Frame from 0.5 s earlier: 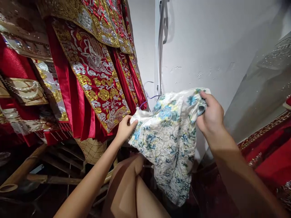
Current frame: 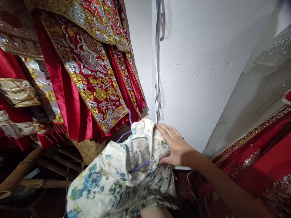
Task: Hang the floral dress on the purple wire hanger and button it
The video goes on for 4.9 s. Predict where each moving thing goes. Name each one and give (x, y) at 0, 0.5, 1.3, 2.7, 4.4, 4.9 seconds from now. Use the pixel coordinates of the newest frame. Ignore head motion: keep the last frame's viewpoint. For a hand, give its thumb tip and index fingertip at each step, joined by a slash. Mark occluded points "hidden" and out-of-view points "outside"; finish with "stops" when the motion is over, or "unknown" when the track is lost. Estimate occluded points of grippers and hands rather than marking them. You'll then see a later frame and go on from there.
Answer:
floral dress: (127, 179) (158, 139) (148, 138) (159, 141) (167, 147) (169, 176)
right hand: (159, 157)/(155, 127) (179, 121)/(187, 109) (157, 152)/(159, 160) (158, 113)/(158, 120) (162, 161)/(167, 173) (168, 143)/(169, 145)

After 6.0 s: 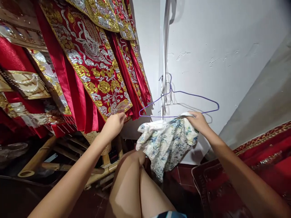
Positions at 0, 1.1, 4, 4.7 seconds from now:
floral dress: (166, 144) (163, 141) (162, 137) (167, 135)
left hand: (128, 118)/(125, 123) (137, 113)/(142, 109) (164, 156)/(163, 151) (162, 156)/(165, 159)
right hand: (185, 116)/(184, 119) (186, 119)/(187, 123) (167, 148)/(168, 155) (160, 144)/(164, 150)

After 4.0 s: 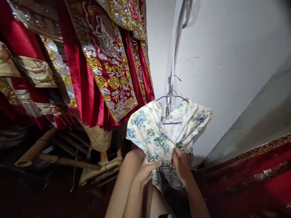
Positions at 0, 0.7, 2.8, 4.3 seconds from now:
floral dress: (166, 138) (171, 136) (172, 170) (166, 141)
left hand: (166, 157)/(166, 152) (164, 157)/(167, 161) (173, 142)/(176, 131) (144, 111)/(149, 112)
right hand: (170, 149)/(171, 157) (164, 144)/(167, 151) (168, 143)/(169, 150) (194, 120)/(199, 103)

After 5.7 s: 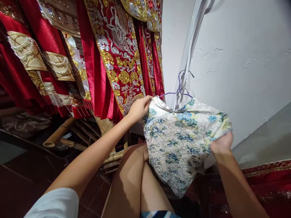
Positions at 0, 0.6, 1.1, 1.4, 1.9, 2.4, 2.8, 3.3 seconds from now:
floral dress: (182, 142) (176, 143) (171, 144) (177, 138) (172, 132) (169, 134) (177, 133) (178, 132)
purple wire hanger: (178, 96) (177, 100) (175, 104) (185, 99) stops

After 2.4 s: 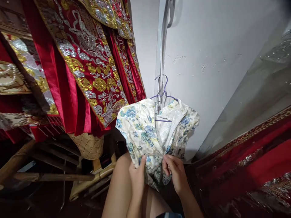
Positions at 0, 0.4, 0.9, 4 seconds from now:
floral dress: (156, 136) (162, 133) (163, 132) (171, 169)
left hand: (145, 156)/(141, 152) (158, 162)/(160, 157) (158, 161)/(159, 163) (145, 163)/(139, 164)
right hand: (164, 154)/(165, 171) (159, 158)/(160, 172) (157, 160)/(155, 171) (177, 151)/(185, 158)

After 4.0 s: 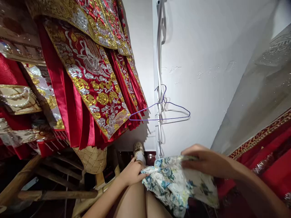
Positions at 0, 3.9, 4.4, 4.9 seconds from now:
floral dress: (178, 182) (163, 153) (156, 145) (166, 144)
right hand: (182, 162)/(191, 170) (170, 177)/(161, 185) (166, 166)/(164, 176) (164, 171)/(172, 185)

